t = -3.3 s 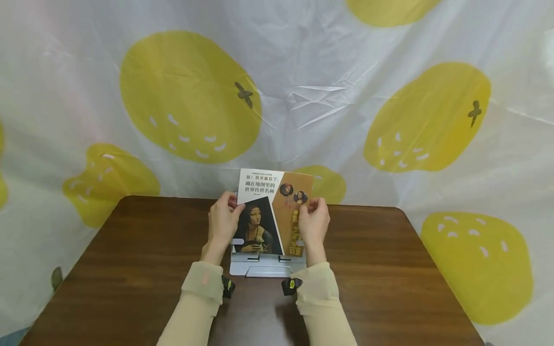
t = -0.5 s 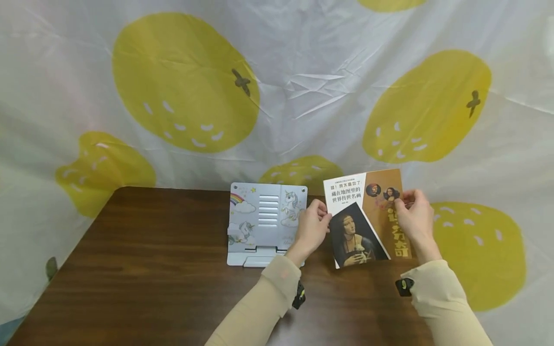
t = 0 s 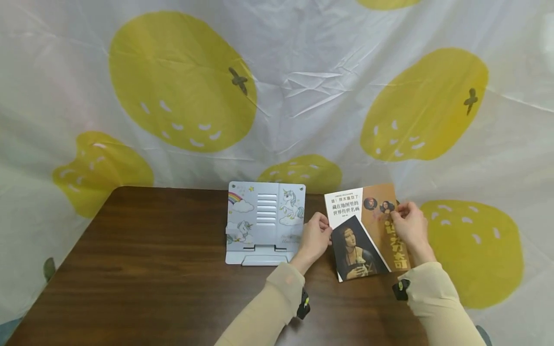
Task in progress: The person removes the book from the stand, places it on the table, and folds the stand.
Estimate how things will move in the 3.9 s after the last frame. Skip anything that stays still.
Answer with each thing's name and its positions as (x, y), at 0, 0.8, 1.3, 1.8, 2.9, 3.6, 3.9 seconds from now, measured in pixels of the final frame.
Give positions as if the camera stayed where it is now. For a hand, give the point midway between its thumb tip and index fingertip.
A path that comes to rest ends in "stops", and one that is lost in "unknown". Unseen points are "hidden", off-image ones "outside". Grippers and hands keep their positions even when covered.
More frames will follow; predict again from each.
orange and white art book: (366, 231) (367, 247) (366, 259) (366, 262) (363, 260) (355, 251) (355, 251)
left hand: (330, 223) (335, 235) (336, 246) (334, 249) (345, 244) (293, 206) (261, 195)
right hand: (392, 208) (390, 225) (388, 236) (387, 242) (377, 223) (327, 192) (309, 189)

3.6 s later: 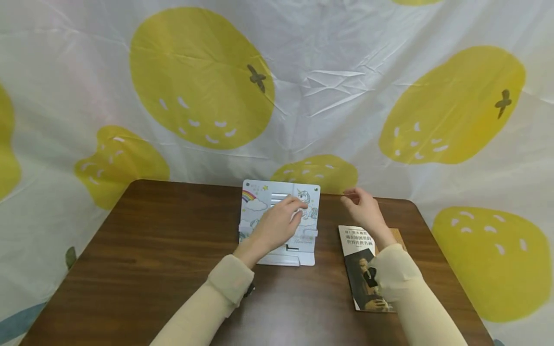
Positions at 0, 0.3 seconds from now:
left hand: (307, 207) (275, 195)
right hand: (342, 194) (324, 190)

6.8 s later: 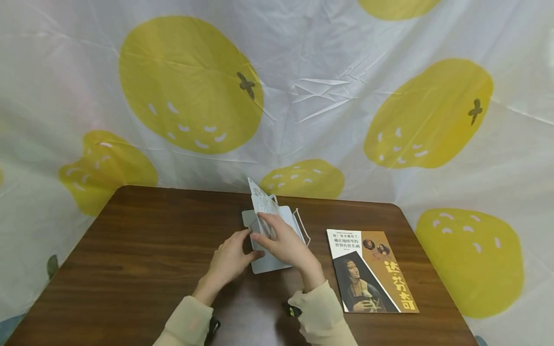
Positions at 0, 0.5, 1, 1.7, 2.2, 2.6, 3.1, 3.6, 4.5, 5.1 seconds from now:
pale blue folding book stand: (272, 227) (271, 225) (271, 225) (273, 225) (276, 227) (281, 227) (283, 228) (287, 227) stops
right hand: (260, 221) (263, 228) (264, 229) (268, 227) (282, 222) (290, 221) (295, 219) (302, 217) (307, 217) (306, 215)

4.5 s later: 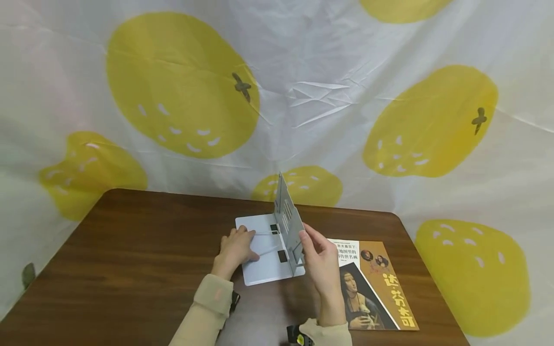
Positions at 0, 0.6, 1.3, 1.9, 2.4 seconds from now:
pale blue folding book stand: (283, 235) (283, 235) (280, 237) (275, 237) (270, 234)
left hand: (261, 242) (262, 242) (261, 241) (252, 220) (249, 203)
right hand: (304, 226) (303, 225) (295, 226) (286, 229) (269, 233)

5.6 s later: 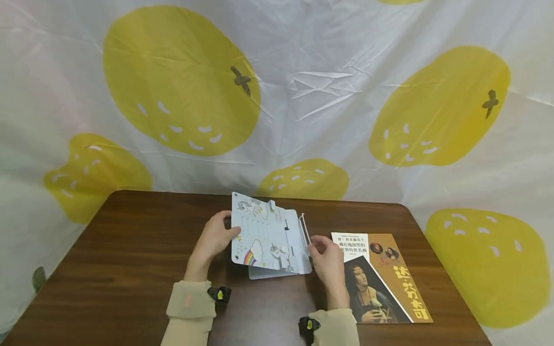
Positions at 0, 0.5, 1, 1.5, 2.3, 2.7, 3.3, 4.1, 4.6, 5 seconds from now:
left hand: (242, 218) (237, 225) (236, 231) (235, 233) stops

